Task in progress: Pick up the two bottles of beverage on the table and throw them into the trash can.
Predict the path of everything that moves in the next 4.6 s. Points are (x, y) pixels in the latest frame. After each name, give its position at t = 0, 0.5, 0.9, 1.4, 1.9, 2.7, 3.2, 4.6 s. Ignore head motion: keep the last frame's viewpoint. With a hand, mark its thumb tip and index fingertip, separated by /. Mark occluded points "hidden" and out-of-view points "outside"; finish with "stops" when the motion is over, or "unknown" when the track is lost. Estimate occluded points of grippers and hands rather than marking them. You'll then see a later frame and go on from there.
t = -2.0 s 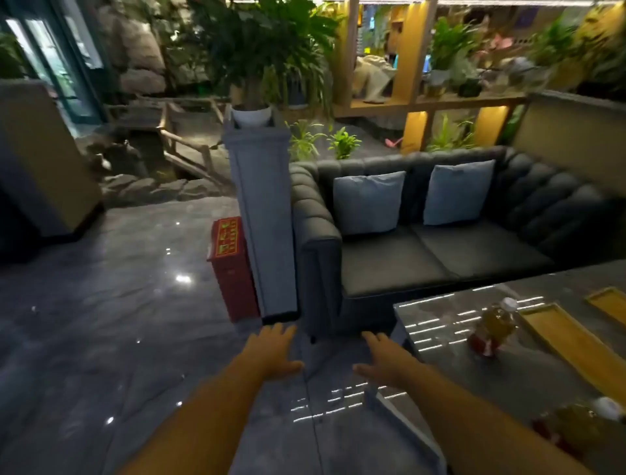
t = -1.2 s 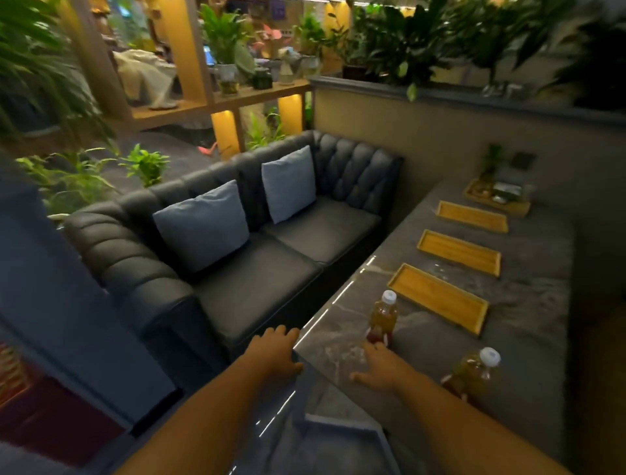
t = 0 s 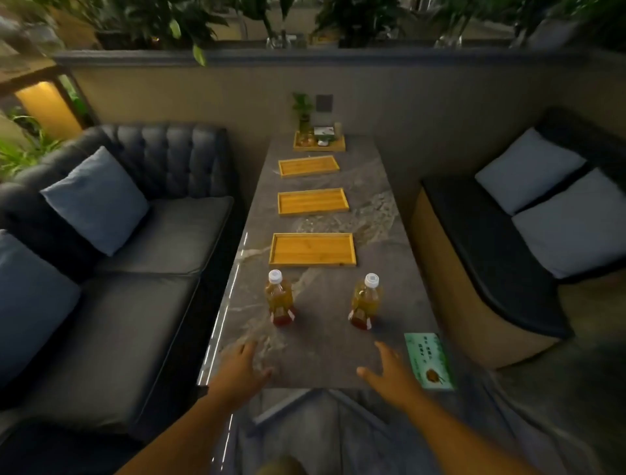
bottle of amber drink with white cap: (280, 299) (280, 299) (280, 299) (282, 298) (305, 291) (462, 354) outside outside
bottle of amber drink with white cap: (365, 303) (365, 303) (365, 303) (366, 305) (379, 303) (575, 440) outside hidden
left hand: (272, 370)/(258, 338) (288, 345)/(261, 322) (292, 317)/(273, 295) (294, 306)/(284, 282) (311, 305)/(304, 283) (450, 364)/(455, 341) (620, 473)/outside outside
right hand: (357, 368)/(377, 340) (367, 354)/(394, 332) (359, 323)/(382, 305) (355, 316)/(372, 304) (366, 314)/(384, 302) (553, 452)/(593, 443) outside unknown

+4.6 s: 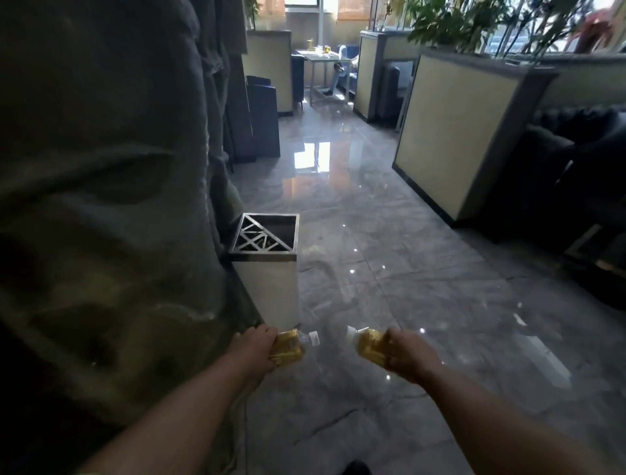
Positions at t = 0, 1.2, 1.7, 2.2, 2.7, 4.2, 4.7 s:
bottle of amber drink with white cap: (287, 347) (303, 202) (279, 196) (285, 209) (287, 212) (293, 213) (294, 211)
bottle of amber drink with white cap: (373, 346) (347, 193) (311, 183) (291, 194) (284, 206) (289, 202) (290, 196)
left hand: (276, 362)/(275, 335) (302, 211)/(295, 203) (285, 206)/(272, 205) (293, 213)/(278, 222) (290, 212)/(286, 218) (287, 215)/(279, 235) (276, 207)/(259, 224)
right hand: (380, 358)/(387, 339) (352, 198)/(351, 194) (313, 186)/(308, 185) (294, 198)/(285, 200) (285, 212)/(284, 211) (282, 207)/(277, 210) (267, 191)/(253, 195)

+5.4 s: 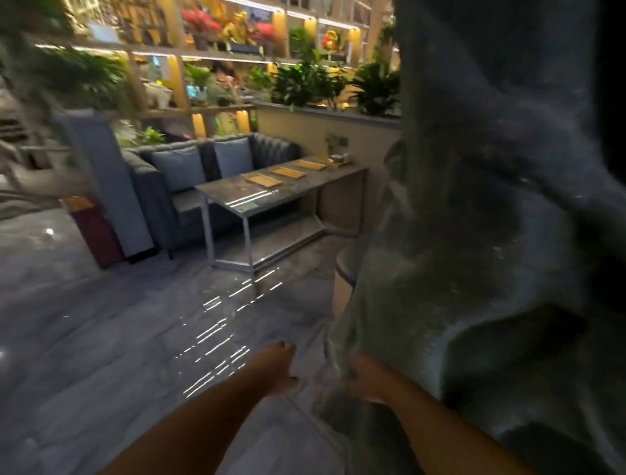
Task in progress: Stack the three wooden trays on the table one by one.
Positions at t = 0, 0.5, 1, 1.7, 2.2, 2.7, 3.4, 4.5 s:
left hand: (298, 380)/(290, 353) (187, 289)/(181, 276) (198, 243)/(193, 232) (222, 204)/(218, 198) (233, 181)/(229, 177) (256, 167)/(251, 164) (255, 166)/(248, 166) (249, 179)/(247, 180)
right hand: (339, 385)/(351, 359) (252, 276)/(266, 261) (243, 236)/(252, 229) (254, 200)/(260, 196) (257, 176)/(261, 175) (273, 163)/(275, 161) (267, 163)/(264, 162) (260, 175)/(261, 177)

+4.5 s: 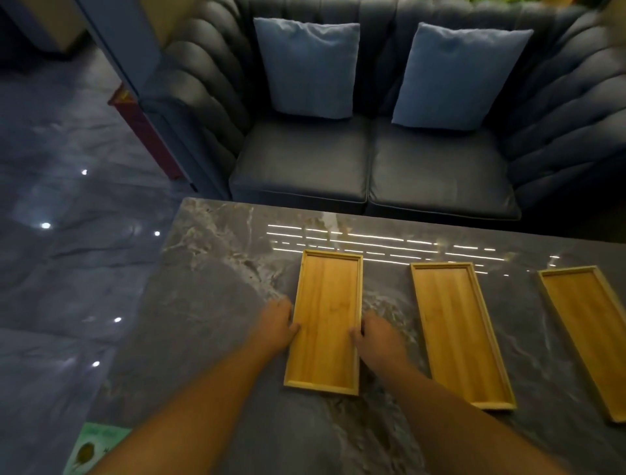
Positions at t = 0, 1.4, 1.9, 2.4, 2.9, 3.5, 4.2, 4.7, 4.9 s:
rectangular wooden tray: (327, 319) (295, 389) (297, 405) (288, 370) (297, 373) (307, 403) (295, 421) stops
left hand: (299, 319)/(292, 315) (257, 380)/(263, 370) (266, 407)/(267, 369) (265, 391)/(262, 360) (268, 390)/(270, 378) (231, 366)/(232, 349) (226, 405)/(226, 394) (225, 405)/(227, 403) (226, 404)/(226, 401)
right hand: (351, 322)/(355, 323) (331, 388)/(330, 392) (339, 394)/(348, 411) (352, 412)/(373, 397) (353, 410)/(360, 392) (379, 425)/(380, 404) (369, 427)/(376, 423) (368, 428)/(372, 430) (370, 426)/(374, 432)

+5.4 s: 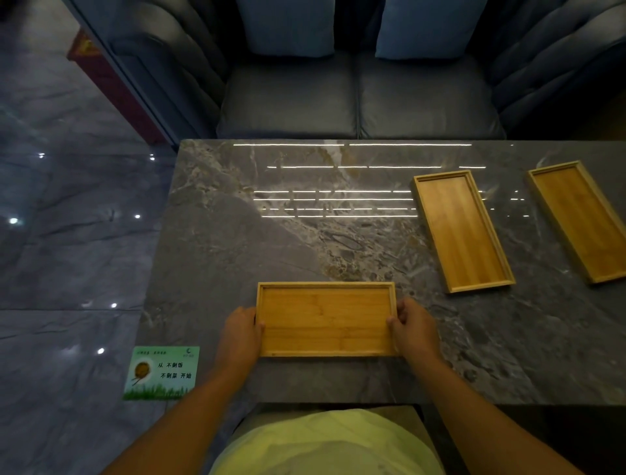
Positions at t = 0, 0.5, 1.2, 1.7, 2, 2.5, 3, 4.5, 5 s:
rectangular wooden tray: (463, 230) (463, 230) (463, 230) (463, 230) (463, 230) (465, 231) (462, 233) (534, 246) (533, 232)
left hand: (260, 317)/(259, 319) (262, 315)/(260, 315) (321, 284)/(311, 247) (413, 256)/(400, 233) (446, 241)/(428, 231) (450, 232)/(432, 223) (447, 232)/(429, 223) (501, 239)/(491, 226) (510, 253)/(497, 236)
right hand: (389, 316)/(393, 316) (390, 316)/(396, 315) (385, 289)/(397, 265) (456, 259)/(469, 232) (486, 244)/(492, 224) (485, 228)/(491, 226) (481, 226)/(483, 227) (594, 253)/(584, 245) (594, 261)/(575, 249)

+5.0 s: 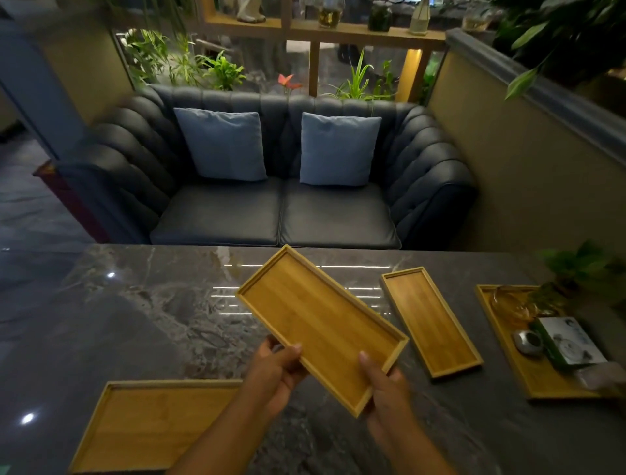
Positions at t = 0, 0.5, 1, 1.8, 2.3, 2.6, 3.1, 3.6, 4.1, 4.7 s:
rectangular wooden tray: (323, 328) (283, 341) (232, 362) (160, 424) (149, 431) (152, 422) (153, 420) (151, 421) (150, 421) (146, 430)
left hand: (301, 347)/(297, 332) (222, 327)/(227, 321) (167, 344)/(172, 336) (94, 423)/(90, 435) (88, 419)/(90, 426) (93, 414)/(93, 421) (95, 412)/(94, 418) (96, 414)/(92, 424) (95, 414)/(93, 420) (93, 422)/(92, 402)
right hand: (357, 353)/(361, 343) (330, 361)/(333, 347) (281, 369)/(287, 356) (236, 410)/(241, 410) (235, 419)/(236, 423) (235, 410)/(234, 417) (233, 408)/(234, 413) (233, 408)/(235, 412) (236, 411)/(237, 412) (233, 412)/(244, 408)

